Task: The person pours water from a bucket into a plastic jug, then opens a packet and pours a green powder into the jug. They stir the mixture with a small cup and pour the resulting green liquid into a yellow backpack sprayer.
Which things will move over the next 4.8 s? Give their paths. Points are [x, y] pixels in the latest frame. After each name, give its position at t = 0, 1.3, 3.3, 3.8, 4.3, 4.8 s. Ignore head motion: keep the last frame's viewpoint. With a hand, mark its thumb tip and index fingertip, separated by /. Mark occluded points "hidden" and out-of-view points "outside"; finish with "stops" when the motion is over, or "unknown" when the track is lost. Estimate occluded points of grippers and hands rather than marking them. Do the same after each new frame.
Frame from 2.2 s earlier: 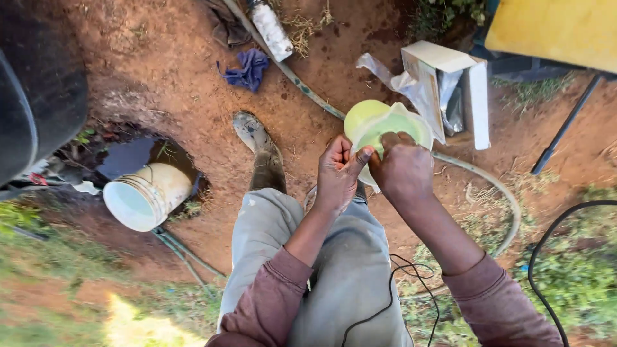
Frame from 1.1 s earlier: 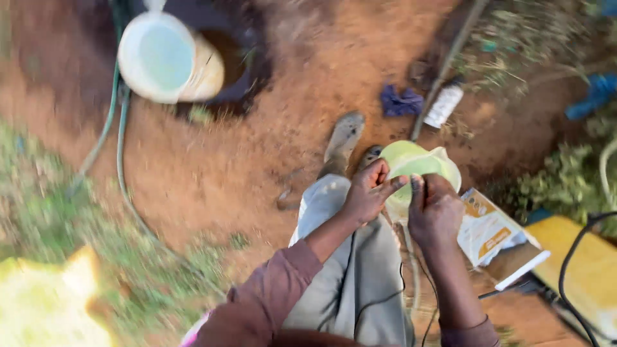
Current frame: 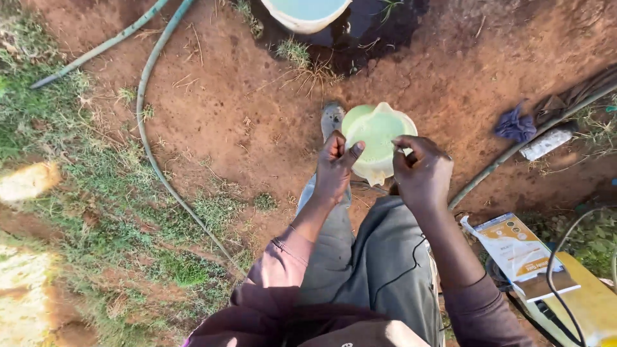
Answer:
pale green plastic jug: [379, 141] [472, 226] outside outside outside outside
left hand: [361, 141]/[343, 154] [465, 219]/[448, 217] outside outside outside outside
right hand: [403, 151]/[395, 142] [454, 237]/[462, 227] outside outside outside outside

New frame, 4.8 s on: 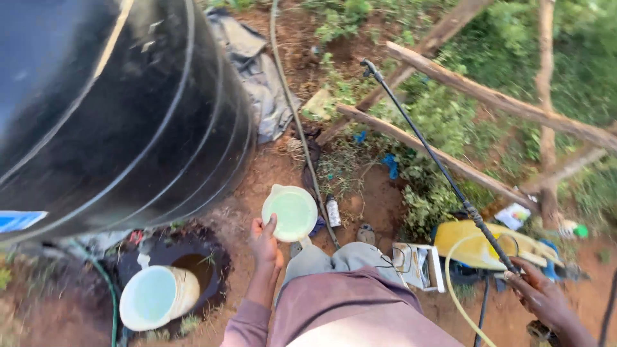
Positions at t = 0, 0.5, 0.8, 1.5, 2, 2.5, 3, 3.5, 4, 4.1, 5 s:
pale green plastic jug: [290, 213] [309, 200] [350, 202] [390, 221] [383, 227] [377, 239] [363, 268] [366, 269] [376, 278] [376, 276] [377, 286]
black spray wand with yellow hose: [469, 209] [450, 171] [417, 173] [435, 204] [436, 236] [425, 226] [384, 233] [386, 234] [411, 258] [415, 253] [472, 246]
left hand: [272, 215]/[265, 229] [294, 205]/[285, 220] [333, 200]/[323, 208] [375, 212]/[364, 213] [371, 218]/[359, 218] [368, 223]/[357, 217] [357, 250]/[347, 243] [358, 256]/[342, 252] [363, 268]/[352, 270] [362, 268]/[351, 272] [371, 277]/[353, 281]
right hand: [510, 275]/[504, 261] [494, 218]/[490, 219] [444, 209]/[441, 205] [461, 250]/[456, 242] [462, 286]/[460, 275] [441, 273]/[447, 257] [393, 281]/[388, 275] [406, 285]/[407, 269] [414, 293]/[420, 287] [417, 288]/[422, 284] [470, 248]/[477, 249]

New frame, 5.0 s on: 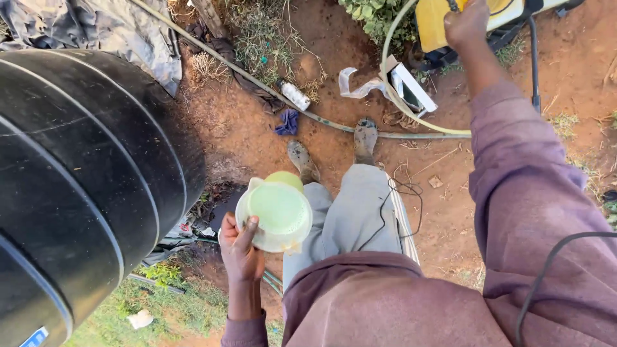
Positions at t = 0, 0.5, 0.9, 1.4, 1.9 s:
pale green plastic jug: [275, 213] [350, 165] [373, 192] [403, 224] [494, 234]
black spray wand with yellow hose: [452, 6] [416, 29] stops
left hand: [254, 217]/[240, 232] [325, 165]/[312, 171] [353, 182]/[336, 186] [393, 208]/[374, 206] [486, 222]/[469, 217]
right hand: [449, 13]/[459, 7] [405, 167]/[399, 157] [401, 215]/[401, 198] [422, 248]/[416, 234] [500, 255]/[484, 256]

